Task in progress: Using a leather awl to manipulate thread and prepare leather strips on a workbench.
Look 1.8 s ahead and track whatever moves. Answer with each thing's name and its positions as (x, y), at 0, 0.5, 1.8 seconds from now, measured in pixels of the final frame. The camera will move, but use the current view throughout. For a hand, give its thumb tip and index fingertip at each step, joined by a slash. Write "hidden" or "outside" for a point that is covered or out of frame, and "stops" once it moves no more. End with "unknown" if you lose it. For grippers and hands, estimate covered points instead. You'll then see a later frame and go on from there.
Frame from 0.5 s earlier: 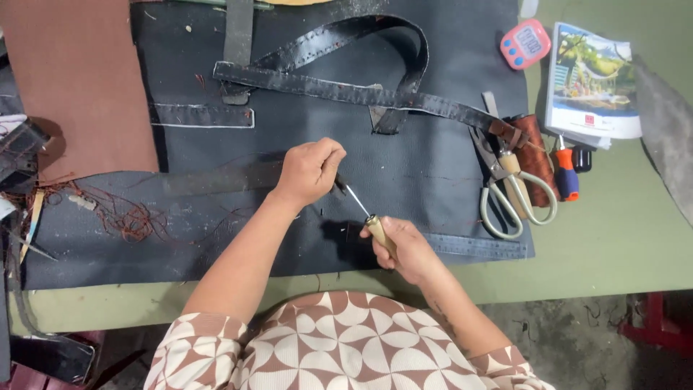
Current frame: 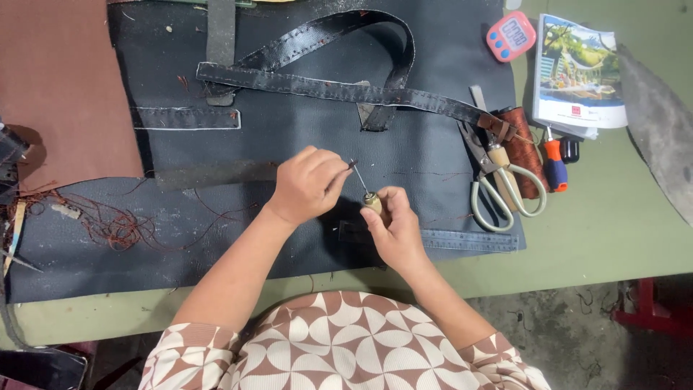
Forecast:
wooden-handled awl: (370, 197) (345, 162) (345, 162)
plain dark grey leather strip: (243, 172) (228, 158) (232, 150)
left hand: (345, 167)/(346, 168) (319, 135)/(314, 125) (39, 173)/(28, 187)
right hand: (367, 210)/(378, 198) (471, 111)/(483, 101) (608, 33)/(629, 5)

